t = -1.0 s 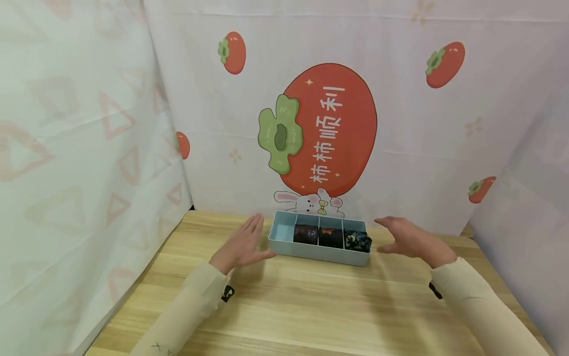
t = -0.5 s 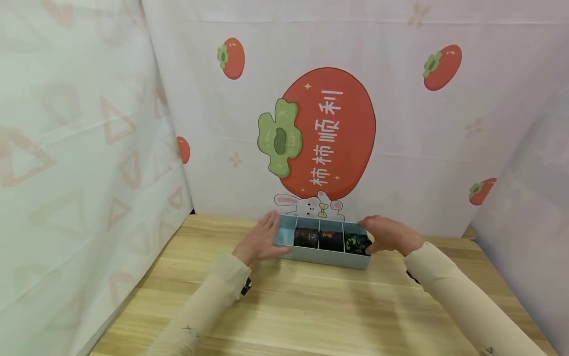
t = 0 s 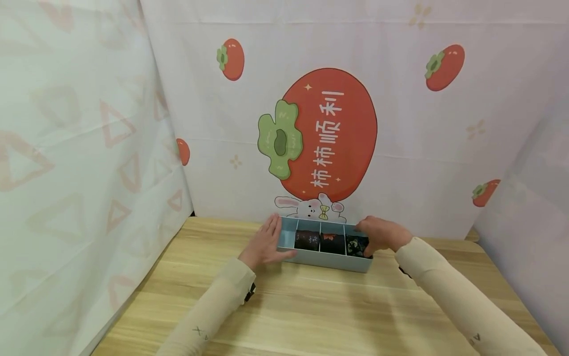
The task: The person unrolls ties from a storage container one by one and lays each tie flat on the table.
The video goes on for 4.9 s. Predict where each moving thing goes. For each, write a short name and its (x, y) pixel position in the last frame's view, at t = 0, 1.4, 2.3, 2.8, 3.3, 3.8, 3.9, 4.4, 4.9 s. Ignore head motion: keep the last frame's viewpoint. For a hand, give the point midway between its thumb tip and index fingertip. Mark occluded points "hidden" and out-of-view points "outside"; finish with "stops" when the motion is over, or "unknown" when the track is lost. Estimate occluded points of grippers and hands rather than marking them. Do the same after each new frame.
navy tie with blue and yellow floral pattern: (357, 246) (355, 244) (359, 233) (362, 238) (354, 264) (340, 296) (339, 296) (335, 302) (332, 305)
right hand: (361, 249) (359, 249) (361, 236) (362, 236) (354, 259) (341, 289) (340, 290) (335, 297) (342, 292)

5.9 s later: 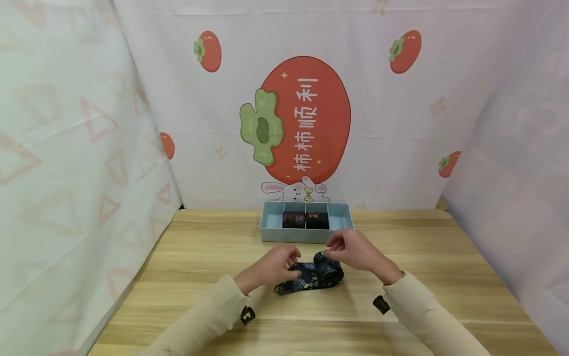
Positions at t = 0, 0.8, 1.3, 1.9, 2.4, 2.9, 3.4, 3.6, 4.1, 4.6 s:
navy tie with blue and yellow floral pattern: (314, 275) (317, 276) (322, 275) (328, 274) (334, 274) (335, 274) (322, 274) (314, 274) (313, 274) (319, 274)
left hand: (300, 266) (307, 276) (307, 277) (307, 277) (307, 277) (306, 277) (296, 276) (289, 276) (283, 276) (283, 276)
right hand: (326, 255) (324, 266) (334, 267) (349, 267) (366, 267) (365, 265) (333, 262) (325, 263) (333, 264) (355, 264)

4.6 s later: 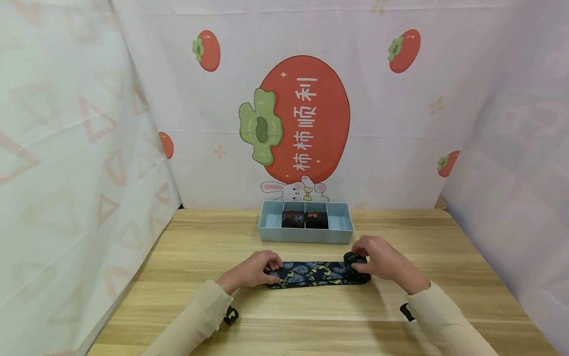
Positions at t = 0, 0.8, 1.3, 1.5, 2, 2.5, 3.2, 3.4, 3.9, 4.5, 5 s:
right hand: (354, 264) (362, 259) (363, 262) (372, 263) (376, 265) (350, 260) (348, 264) (355, 264) (368, 264) (374, 263) (361, 267)

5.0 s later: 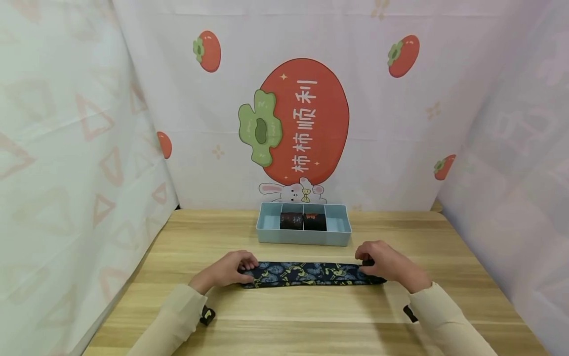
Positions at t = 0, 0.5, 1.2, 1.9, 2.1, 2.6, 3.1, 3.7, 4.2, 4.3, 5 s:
left hand: (255, 275) (255, 275) (255, 275) (246, 273) (241, 274) (237, 274) (237, 274) (231, 274) (223, 275) stops
right hand: (358, 269) (373, 269) (400, 272) (373, 271) (374, 271) (386, 273) (404, 274) (383, 271) (388, 272) (392, 272) (383, 271)

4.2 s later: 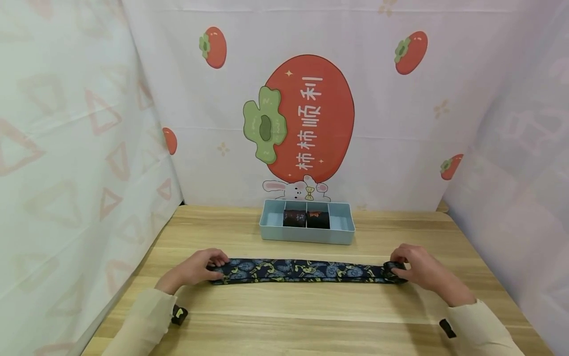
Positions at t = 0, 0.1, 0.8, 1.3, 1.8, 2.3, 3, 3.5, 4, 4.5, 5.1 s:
left hand: (226, 272) (226, 272) (226, 272) (225, 272) (225, 272) (223, 271) (214, 270) (214, 270) (213, 271) stops
right hand: (393, 271) (396, 271) (387, 271) (401, 270) (417, 274) (400, 272) (417, 272) (408, 269) (415, 272) (433, 269) (439, 271)

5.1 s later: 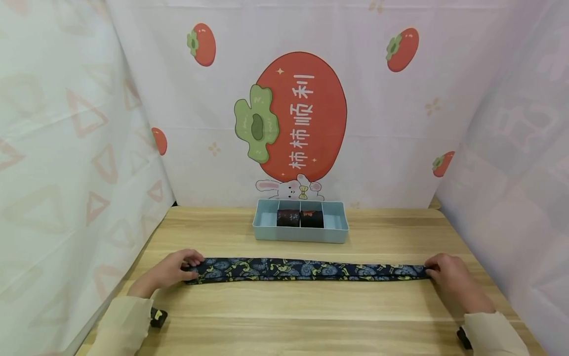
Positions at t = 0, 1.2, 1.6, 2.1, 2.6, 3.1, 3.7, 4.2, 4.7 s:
navy tie with blue and yellow floral pattern: (307, 270) (306, 254) (301, 254) stops
black tie with orange motifs: (311, 219) (311, 219) (311, 219) (311, 219) (310, 219) (309, 219) (310, 215) (312, 207) (314, 200)
left hand: (200, 271) (209, 250) (249, 215) (273, 209) stops
right hand: (430, 271) (417, 245) (355, 215) (315, 213) (315, 223) (312, 223) (311, 218) (312, 198) (315, 189)

